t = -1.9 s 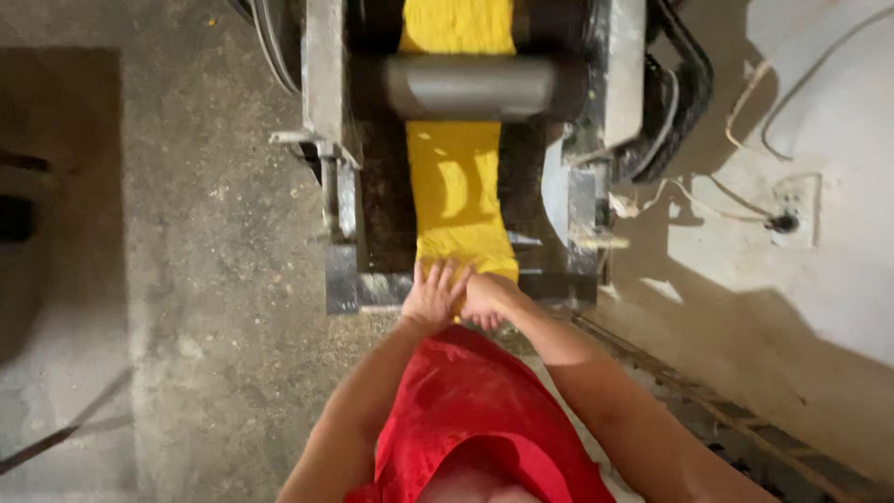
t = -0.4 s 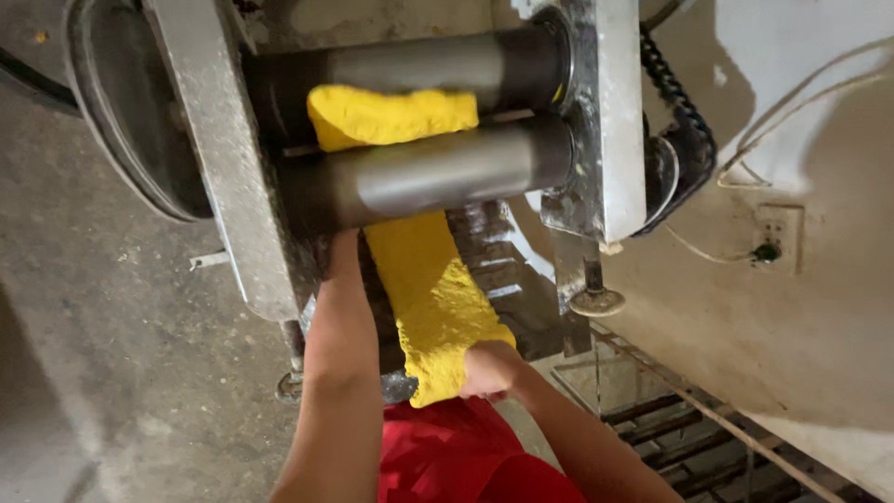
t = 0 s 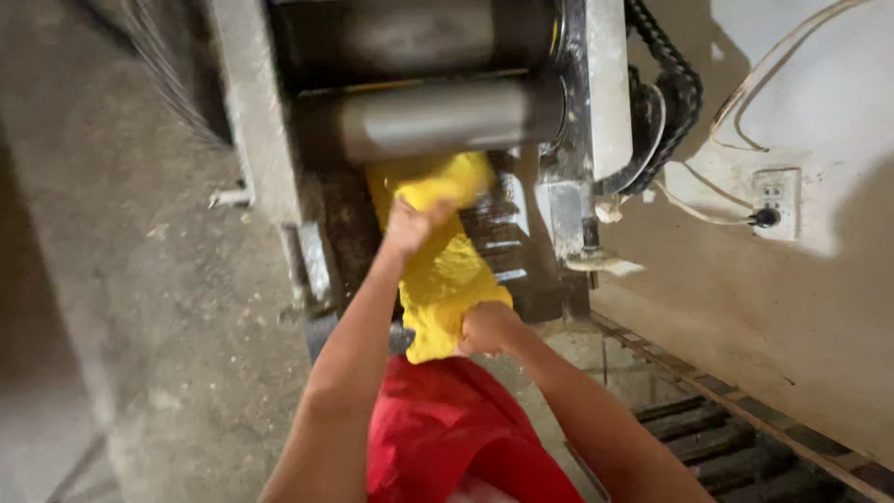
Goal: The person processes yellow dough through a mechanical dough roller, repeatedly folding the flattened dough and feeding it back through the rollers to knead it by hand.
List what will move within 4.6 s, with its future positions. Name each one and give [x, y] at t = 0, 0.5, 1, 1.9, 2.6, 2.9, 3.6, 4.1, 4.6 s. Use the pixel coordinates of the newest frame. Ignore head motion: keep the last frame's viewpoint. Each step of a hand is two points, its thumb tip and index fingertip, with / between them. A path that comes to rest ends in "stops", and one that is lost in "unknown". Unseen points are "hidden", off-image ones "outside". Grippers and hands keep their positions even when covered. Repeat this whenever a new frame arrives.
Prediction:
yellow dough: [440, 258] [424, 280] [424, 280] [416, 274] [431, 132] [404, 108] [437, 101] [447, 130] [430, 139]
small metal adjustment handwheel: [304, 312] [304, 312] [284, 306] stops
left hand: [446, 206]/[439, 187] [370, 347]/[372, 340] [315, 292]/[272, 291] [414, 358]/[405, 339] [390, 145]/[415, 167] [406, 215]/[387, 201] [401, 195]/[360, 154] [421, 211]/[408, 178] [408, 215]/[401, 193]
right hand: [461, 354]/[479, 355] [494, 387]/[492, 377] [547, 349]/[546, 335] [530, 290]/[513, 291] [473, 133]/[476, 152] [389, 59]/[402, 37] [440, 180]/[441, 193] [463, 203]/[458, 183] [457, 185]/[465, 157]

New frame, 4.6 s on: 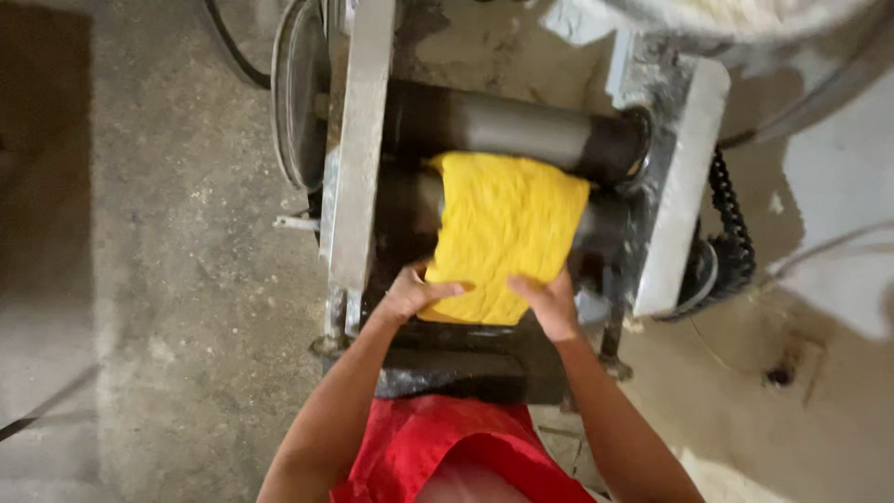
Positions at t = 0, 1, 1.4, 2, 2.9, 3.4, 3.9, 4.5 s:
yellow dough: [503, 235] [493, 190] [492, 192] [459, 85] [478, 275] [462, 350] [479, 330] [483, 278]
left hand: [463, 295]/[459, 266] [441, 226]/[459, 219] [444, 211]/[458, 204] [431, 194]/[443, 184] [455, 304]/[461, 285] [417, 422]/[405, 402] [465, 419]/[472, 364] [449, 221]/[432, 196]
right hand: [515, 279]/[526, 251] [448, 107]/[478, 85] [481, 93]/[488, 107] [481, 98]/[503, 110] [531, 300]/[515, 290] [495, 419]/[498, 401] [467, 415]/[476, 422] [477, 405]/[476, 410]

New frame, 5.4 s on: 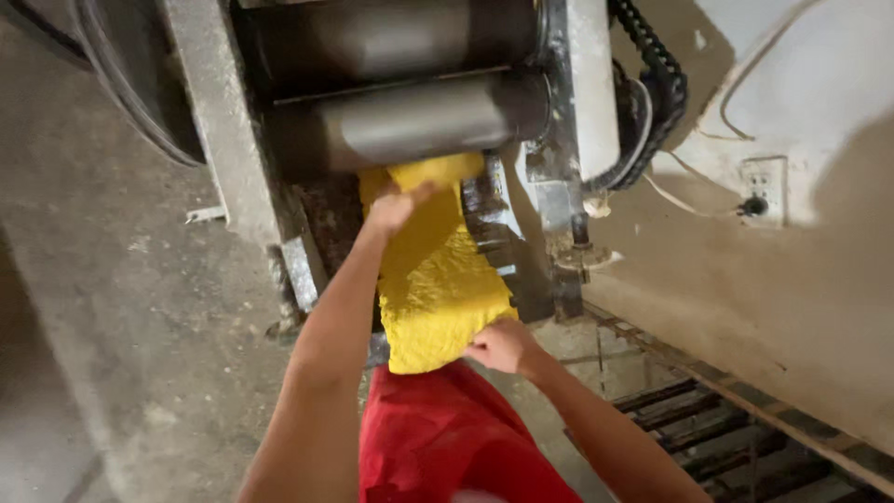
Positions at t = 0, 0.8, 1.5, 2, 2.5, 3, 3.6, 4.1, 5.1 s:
yellow dough: [433, 265] [420, 300] [426, 309] [434, 308] [391, 145] [398, 125] [404, 155] [414, 160] [414, 150]
left hand: [425, 198]/[420, 173] [397, 374]/[377, 363] [405, 369]/[404, 351] [416, 375]/[419, 358] [362, 193]/[365, 204] [382, 204]/[368, 173] [375, 234]/[369, 220] [372, 191]/[380, 174] [367, 154]/[386, 144]
right hand: [467, 351]/[474, 353] [548, 272]/[534, 271] [472, 344]/[463, 330] [474, 360]/[461, 353] [366, 127]/[371, 100] [358, 5]/[358, 2] [449, 212]/[449, 186] [464, 165]/[494, 128] [383, 52]/[397, 64]

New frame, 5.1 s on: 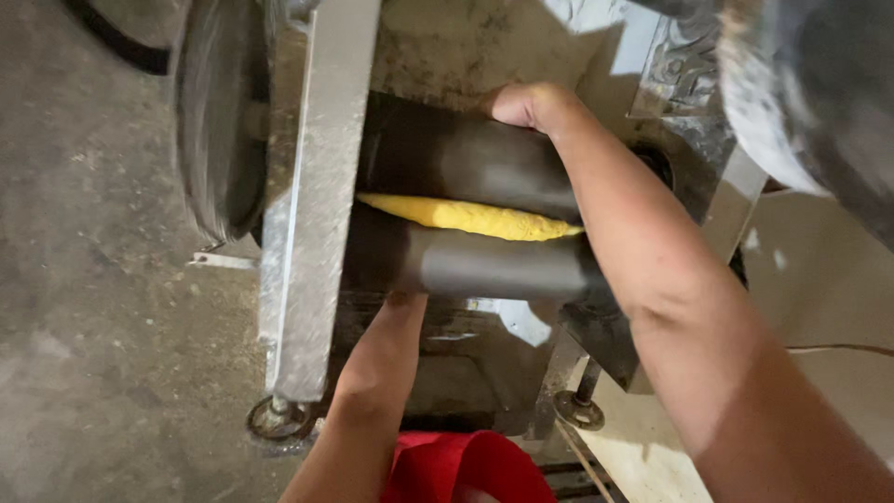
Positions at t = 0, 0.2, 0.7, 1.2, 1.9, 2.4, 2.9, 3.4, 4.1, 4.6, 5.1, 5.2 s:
yellow dough: [475, 218] [404, 210] [472, 95] [483, 75] [536, 150] [460, 266] [464, 246] [513, 155] [453, 305] [495, 300] [474, 243] [473, 255]
left hand: [422, 202]/[446, 196] [430, 198]/[455, 193] [381, 392]/[413, 364] [271, 426]/[344, 408] [381, 236]/[405, 212] [399, 341]/[393, 339] [420, 372]/[408, 361] [432, 307]/[409, 272] [440, 318]/[429, 304] [468, 387]/[462, 347] [436, 269]/[439, 255] [436, 270]/[442, 259]
right hand: [487, 100]/[491, 110] [486, 103]/[490, 115] [506, 84]/[512, 92] [520, 87]/[533, 81] [477, 362]/[484, 332] [493, 327]/[509, 296] [470, 357]/[478, 317] [489, 321]/[536, 288] [469, 322]/[477, 289] [533, 312]/[521, 278] [500, 274]/[480, 264] [497, 276]/[480, 258]

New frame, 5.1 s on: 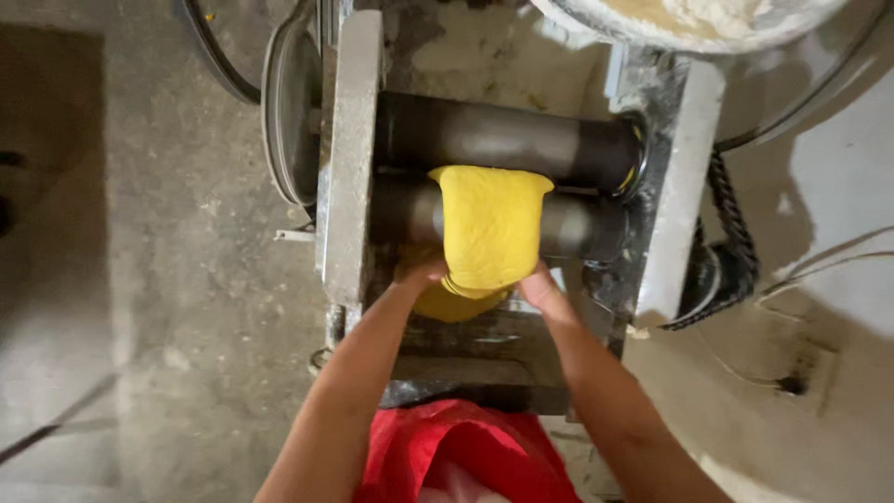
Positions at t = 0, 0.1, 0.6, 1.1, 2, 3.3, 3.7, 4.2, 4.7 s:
yellow dough: [489, 231] [489, 246] [487, 243] [482, 238] [478, 244] [495, 220] [463, 114] [512, 109] [469, 227]
left hand: [457, 254]/[462, 246] [459, 257]/[465, 251] [461, 254]/[471, 250] [456, 247]/[470, 244] [472, 345]/[457, 314] [399, 204]/[420, 189] [395, 200]/[411, 185] [400, 184]/[409, 171] [447, 360]/[451, 334]
right hand: [512, 253]/[497, 249] [510, 255]/[496, 244] [506, 249]/[498, 239] [504, 239]/[490, 233] [489, 301]/[491, 278] [436, 102]/[451, 115] [449, 99]/[457, 119] [439, 379]/[452, 333] [518, 368]/[510, 352]

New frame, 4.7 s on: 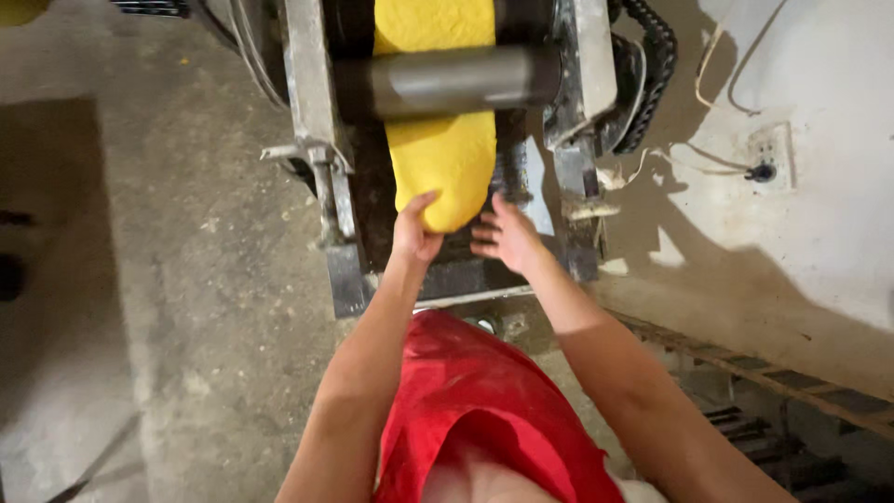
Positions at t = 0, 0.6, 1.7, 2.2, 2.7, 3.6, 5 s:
yellow dough: [440, 140] [431, 180] [431, 180] [438, 181] [444, 206] [439, 204] [450, 78]
small metal adjustment handwheel: [592, 210] [592, 210] [581, 181] [586, 184] [584, 188] [566, 179] hidden
left hand: [428, 193]/[430, 179] [367, 290]/[377, 293] [396, 178]/[393, 175] [381, 117]/[380, 116] [366, 103]/[367, 102] [412, 308]/[420, 297] [427, 172]/[395, 140]
right hand: [499, 205]/[493, 210] [494, 302]/[488, 293] [555, 187]/[569, 188] [565, 183]/[574, 182] [561, 184]/[570, 188] [518, 290]/[518, 278] outside

